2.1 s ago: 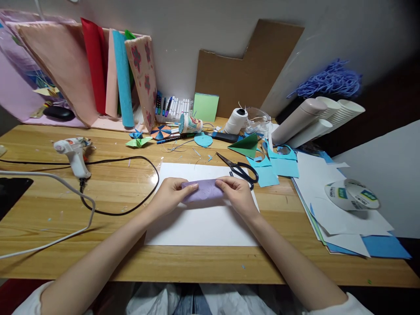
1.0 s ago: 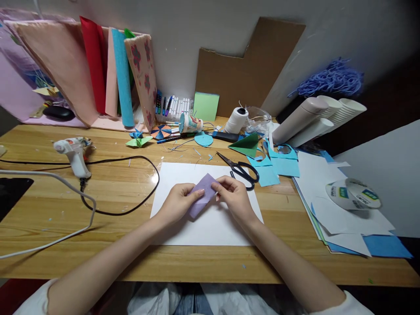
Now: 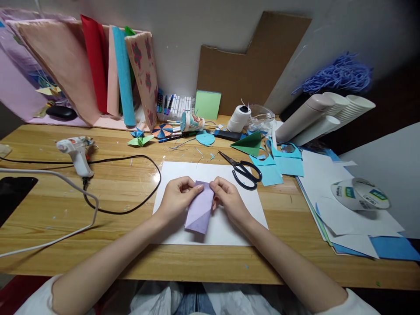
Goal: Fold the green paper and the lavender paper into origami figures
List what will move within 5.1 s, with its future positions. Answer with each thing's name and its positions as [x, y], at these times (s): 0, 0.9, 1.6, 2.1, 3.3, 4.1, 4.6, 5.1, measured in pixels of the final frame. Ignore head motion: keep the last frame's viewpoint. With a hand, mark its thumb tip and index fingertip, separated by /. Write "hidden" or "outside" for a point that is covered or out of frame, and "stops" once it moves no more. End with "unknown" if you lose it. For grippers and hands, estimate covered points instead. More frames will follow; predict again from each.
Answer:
lavender paper: [199, 208] [206, 191] [209, 182] [207, 181] [190, 189] [206, 196] [208, 202] [199, 188]
left hand: [205, 186]/[196, 194] [208, 190]/[206, 203] [210, 194]/[211, 199] [208, 189]/[212, 203] [207, 190]/[203, 191] [205, 191]/[204, 193] [205, 194]/[209, 197] [196, 181]/[196, 184]
right hand: [210, 184]/[212, 194] [210, 183]/[215, 201] [210, 185]/[214, 198] [207, 188]/[211, 202] [199, 205]/[206, 221] [209, 189]/[208, 189] [209, 194]/[213, 197] [227, 179]/[229, 182]

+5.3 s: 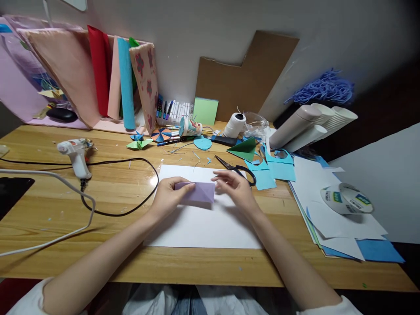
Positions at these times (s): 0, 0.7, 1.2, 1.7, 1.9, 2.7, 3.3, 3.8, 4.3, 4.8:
lavender paper: [198, 192] [203, 204] [202, 211] [204, 210] [203, 199] [189, 189] [183, 187] [173, 189] stops
black scissors: [236, 170] [236, 170] [236, 170] [236, 170] [236, 170] [235, 174] [205, 191] [212, 204] stops
left hand: [195, 184]/[194, 187] [198, 199]/[208, 198] [191, 208]/[208, 196] [204, 205]/[210, 194] [202, 199]/[203, 191] [192, 180]/[191, 188] [185, 173]/[186, 177] [183, 178]/[179, 184] stops
right hand: [218, 181]/[215, 176] [208, 194]/[205, 197] [208, 196]/[207, 197] [209, 189]/[207, 193] [212, 187]/[208, 183] [241, 182]/[241, 175] [211, 181]/[198, 197] [224, 201]/[202, 215] [220, 203]/[201, 218] [217, 204]/[203, 218]

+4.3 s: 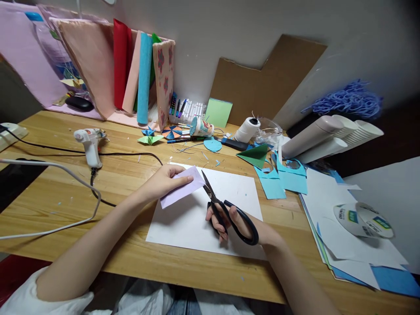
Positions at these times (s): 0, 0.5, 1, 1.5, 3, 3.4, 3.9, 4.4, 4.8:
lavender paper: [182, 188] [182, 187] [181, 187] [182, 187] [189, 183] [195, 196] stops
black scissors: [220, 208] [219, 208] [218, 207] [215, 207] [218, 202] [212, 203] [212, 208] stops
left hand: [194, 179]/[188, 186] [194, 178]/[186, 185] [195, 180]/[186, 186] [195, 179]/[185, 187] [197, 173]/[194, 176] [202, 182]/[200, 183] [200, 176]/[197, 189] stops
right hand: [231, 208]/[208, 220] [227, 208]/[210, 221] [225, 209]/[209, 221] [209, 208]/[211, 218] [234, 200]/[204, 212] [224, 199]/[196, 214] [220, 205]/[201, 229] [215, 208]/[201, 226] [208, 210]/[201, 223]

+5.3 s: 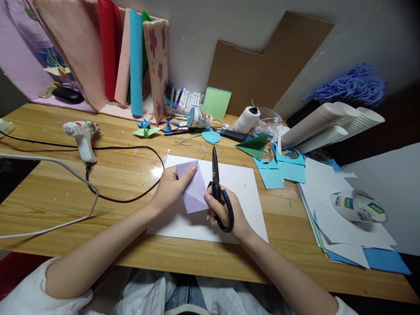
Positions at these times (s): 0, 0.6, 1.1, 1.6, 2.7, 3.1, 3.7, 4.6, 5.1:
lavender paper: [193, 187] [189, 162] [191, 160] [207, 180] [200, 176] [207, 176] [207, 180] [209, 192] [209, 191]
black scissors: [217, 190] [215, 191] [233, 174] [246, 165] stops
left hand: [198, 169]/[192, 181] [205, 178]/[200, 182] [205, 175]/[199, 181] [216, 198]/[211, 198] [198, 173]/[202, 170] [203, 178]/[210, 172] [211, 180]/[207, 183] [208, 188]/[206, 197] [210, 189]/[202, 198]
right hand: [204, 192]/[208, 200] [219, 187]/[201, 200] [229, 179]/[232, 180] [223, 179]/[218, 172] [217, 187]/[206, 177] [217, 178]/[217, 185] [215, 179]/[221, 174] [213, 181]/[212, 184] [229, 168]/[228, 157]

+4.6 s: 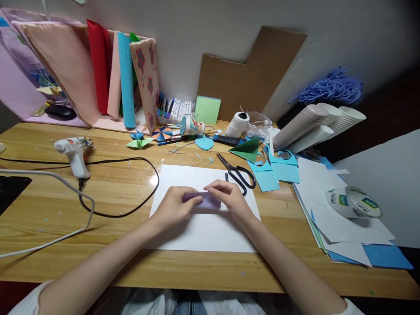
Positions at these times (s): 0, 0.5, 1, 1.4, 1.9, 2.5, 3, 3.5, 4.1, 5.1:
lavender paper: [204, 200] [204, 199] [201, 194] [202, 194] [201, 195] [202, 203] [198, 202] [198, 202] [198, 202] [201, 210]
left hand: [202, 197]/[202, 205] [204, 197]/[198, 207] [201, 190]/[199, 198] [202, 196]/[199, 200] [201, 195]/[194, 204] [204, 197]/[193, 211] [202, 192]/[194, 206] [205, 195]/[193, 207] [205, 195]/[193, 207] [208, 200]/[205, 209]
right hand: [207, 189]/[206, 192] [222, 174]/[221, 163] [214, 185]/[215, 189] [215, 186]/[215, 189] [214, 186]/[215, 191] [209, 189]/[209, 196] [208, 188]/[214, 203] [207, 189]/[211, 198] [206, 189]/[211, 197] [206, 191]/[207, 203]

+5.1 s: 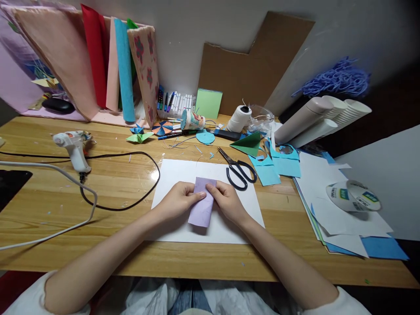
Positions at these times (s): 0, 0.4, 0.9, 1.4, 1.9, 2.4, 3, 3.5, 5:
lavender paper: [202, 203] [201, 199] [202, 192] [202, 192] [203, 188] [204, 182] [204, 180] [206, 177] [221, 184]
left hand: [209, 193]/[205, 203] [206, 192]/[205, 198] [205, 190]/[206, 192] [206, 189]/[208, 189] [204, 186]/[201, 193] [204, 184]/[199, 194] [203, 185]/[200, 194] [203, 183]/[199, 191] [207, 191]/[209, 198]
right hand: [207, 185]/[208, 197] [207, 186]/[213, 200] [206, 187]/[215, 202] [203, 190]/[215, 203] [204, 188]/[217, 201] [204, 189]/[211, 206] [202, 191]/[209, 206] [201, 192]/[205, 205] [201, 198]/[206, 199]

